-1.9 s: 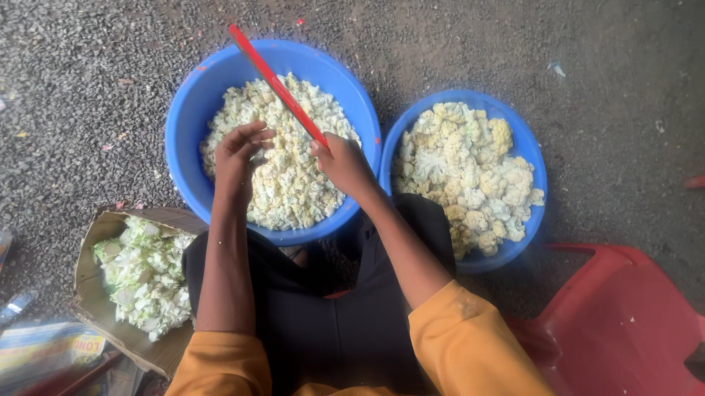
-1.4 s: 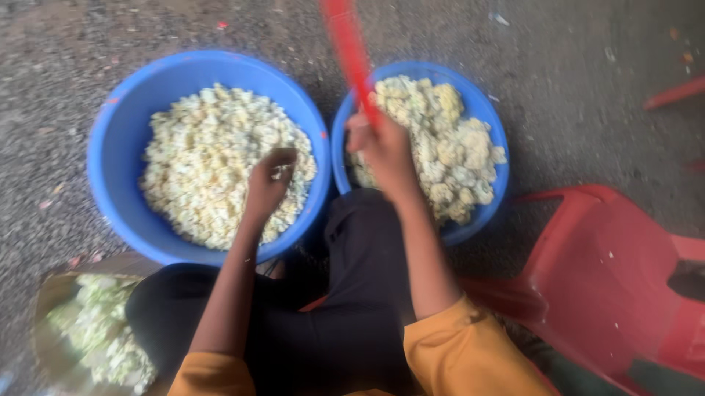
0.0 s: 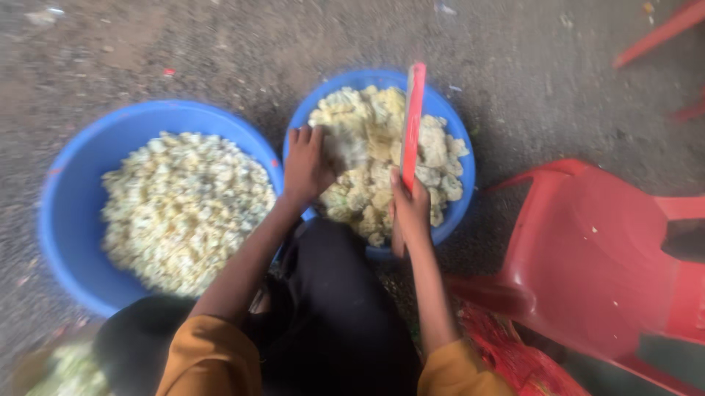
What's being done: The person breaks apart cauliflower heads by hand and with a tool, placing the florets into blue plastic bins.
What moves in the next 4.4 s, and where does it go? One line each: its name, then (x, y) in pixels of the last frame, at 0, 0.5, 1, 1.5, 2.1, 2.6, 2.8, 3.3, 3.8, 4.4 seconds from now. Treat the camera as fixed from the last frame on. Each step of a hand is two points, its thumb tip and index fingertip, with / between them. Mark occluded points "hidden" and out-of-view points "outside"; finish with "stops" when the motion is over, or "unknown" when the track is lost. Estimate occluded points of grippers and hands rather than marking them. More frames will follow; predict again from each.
long red knife with wooden handle: (410, 160) (232, 140) (167, 151) (170, 131) (187, 150) (217, 135) (219, 130) (224, 119) (212, 147) (225, 125)
cauliflower head with white stalk: (345, 145) (154, 212) (101, 223) (130, 211) (125, 211) (142, 191) (139, 197) (158, 187) (171, 223) (171, 223)
left hand: (331, 160)/(326, 134) (125, 262)/(80, 222) (68, 224)/(126, 191) (111, 210)/(150, 187) (77, 216)/(137, 181) (166, 215)/(181, 215) (160, 229)/(180, 217) (148, 208)/(158, 210) (205, 239)/(207, 238) (198, 219)/(197, 222)
right hand: (393, 176)/(390, 183) (233, 174)/(240, 173) (174, 191)/(187, 184) (182, 184)/(189, 168) (181, 181)/(190, 177) (206, 160)/(216, 156) (215, 154)/(218, 153) (216, 155)/(225, 147) (222, 182)/(233, 172) (229, 157)/(230, 153)

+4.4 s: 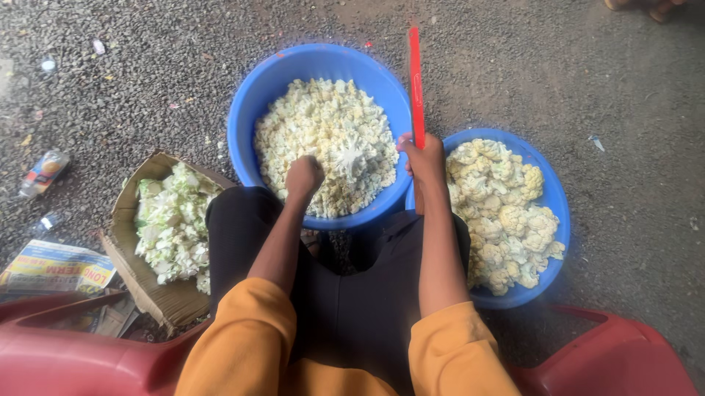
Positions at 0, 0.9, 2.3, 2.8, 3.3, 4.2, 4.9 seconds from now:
long red knife with wooden handle: (419, 119) (369, 111) (332, 140) (346, 124) (385, 112) (371, 108) (340, 113)
cauliflower floret cluster: hidden (276, 142) hidden (331, 139) (352, 136) (355, 140) (337, 130)
left hand: (320, 166)/(317, 167) (242, 113)/(270, 102) (322, 108)/(338, 130) (294, 101)/(321, 95) (354, 128)/(363, 122) (355, 148)/(359, 131) (341, 132)/(339, 120)
right hand: (402, 141)/(402, 139) (357, 134)/(354, 136) (339, 146)/(338, 180) (327, 161)/(340, 152) (360, 143)/(367, 137) (355, 144)/(363, 131) (352, 143)/(355, 145)

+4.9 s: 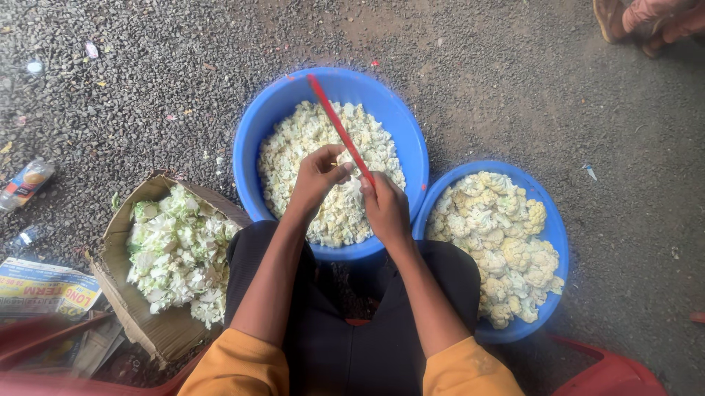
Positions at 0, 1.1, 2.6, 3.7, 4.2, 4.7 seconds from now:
long red knife with wooden handle: (351, 148) (377, 150) (351, 153) (359, 156) (376, 153) (365, 175)
cauliflower floret cluster: (346, 163) (352, 167) (353, 171) (359, 184) hidden hidden
left hand: (351, 166)/(349, 153) (349, 171)/(351, 157) (352, 178)/(344, 142) (348, 189)/(354, 157) (339, 198)/(348, 171) (340, 187)/(331, 181)
right hand: (364, 181)/(365, 181) (369, 172)/(364, 172) (362, 182)/(357, 185) (372, 182)/(371, 197) (383, 177)/(381, 191) (369, 194)/(372, 197)

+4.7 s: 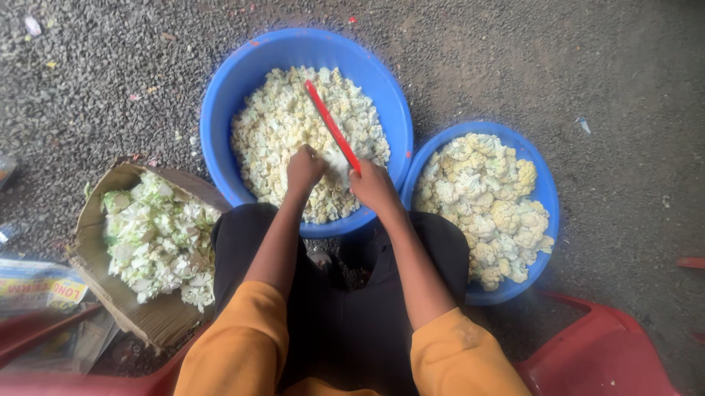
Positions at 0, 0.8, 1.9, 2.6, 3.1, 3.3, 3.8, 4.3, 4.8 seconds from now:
long red knife with wooden handle: (345, 148) (333, 156) (340, 149) (323, 123) (321, 125) (337, 124) (327, 118) (321, 122) (318, 125)
cauliflower head with white stalk: (335, 164) (344, 144) (321, 174) stops
small cauliflower floret: hidden hidden (312, 146) (325, 143) (329, 147) (330, 145) (325, 143) (320, 140) (324, 147)
left hand: (322, 162)/(313, 156) (332, 160)/(318, 157) (306, 142)/(313, 134) (324, 150)/(324, 133) (326, 150)/(328, 144) (327, 150)/(330, 137) (327, 148)/(328, 129) (325, 146)/(313, 113) (324, 153)/(311, 107)
right hand: (351, 168)/(354, 171) (345, 185)/(347, 179) (346, 175)/(349, 175) (338, 161)/(336, 165) (339, 165)/(341, 165) (339, 156)/(332, 163) (339, 157)/(336, 159) (336, 159)/(334, 162) (335, 165)/(333, 165)

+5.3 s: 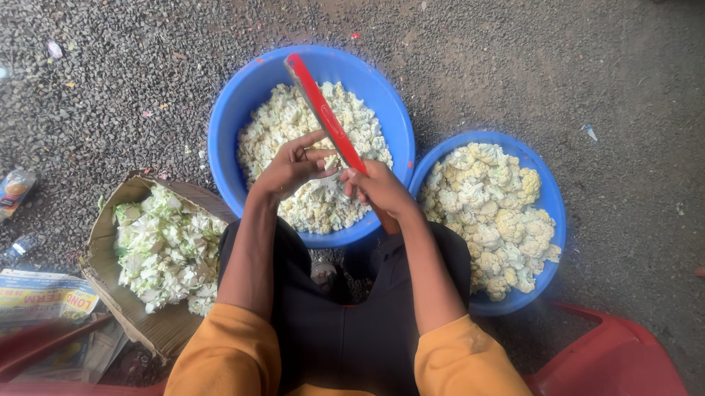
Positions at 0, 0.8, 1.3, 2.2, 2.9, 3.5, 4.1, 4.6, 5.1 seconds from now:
long red knife with wooden handle: (343, 143) (360, 133) (366, 125) (356, 146) (346, 147) (346, 153) (413, 155) (368, 133) (375, 133)
cauliflower head with white stalk: (324, 187) (336, 185) (337, 142) (324, 133) (317, 134) (325, 152) (307, 149) (316, 156) (322, 169)
left hand: (317, 170)/(328, 133) (334, 202)/(324, 159) (333, 162)/(309, 151) (328, 145)/(305, 135) (322, 146)/(303, 137) (329, 162)/(318, 138) (311, 138)/(309, 121) (321, 144)/(320, 124) (321, 148)/(341, 135)
right hand: (349, 172)/(343, 179) (362, 163)/(363, 165) (369, 154)/(367, 158) (348, 170)/(345, 173) (340, 170)/(334, 175) (349, 185)/(353, 185) (377, 178)/(364, 178) (357, 164)/(356, 160) (366, 151)/(358, 158)

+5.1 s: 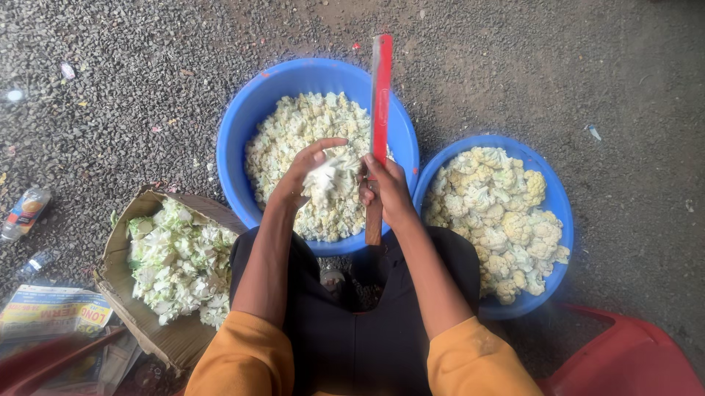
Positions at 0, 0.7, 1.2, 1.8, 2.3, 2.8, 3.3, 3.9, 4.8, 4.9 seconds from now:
long red knife with wooden handle: (379, 141) (376, 149) (354, 138) (382, 137) (364, 148) (365, 144) (377, 145) (329, 160) (330, 185) (331, 186)
cauliflower head with white stalk: (327, 177) (320, 142) (314, 141) (327, 153) (323, 173) (322, 145) (312, 153) (318, 160) (326, 181) (328, 181)
left hand: (326, 157)/(345, 144) (309, 139)/(305, 124) (318, 144)/(307, 128) (328, 149)/(326, 135) (297, 149)/(323, 151) (310, 142)/(316, 127) (276, 134)/(310, 136) (286, 141)/(319, 153) (324, 144)/(338, 152) (323, 142)/(335, 158)
right hand: (370, 158)/(363, 166) (374, 158)/(362, 165) (356, 174)/(349, 175) (363, 163)/(373, 152) (355, 175)/(355, 177) (362, 167)/(354, 171) (351, 178)/(348, 189) (328, 179)/(325, 189) (329, 203)/(334, 216) (331, 203)/(338, 217)

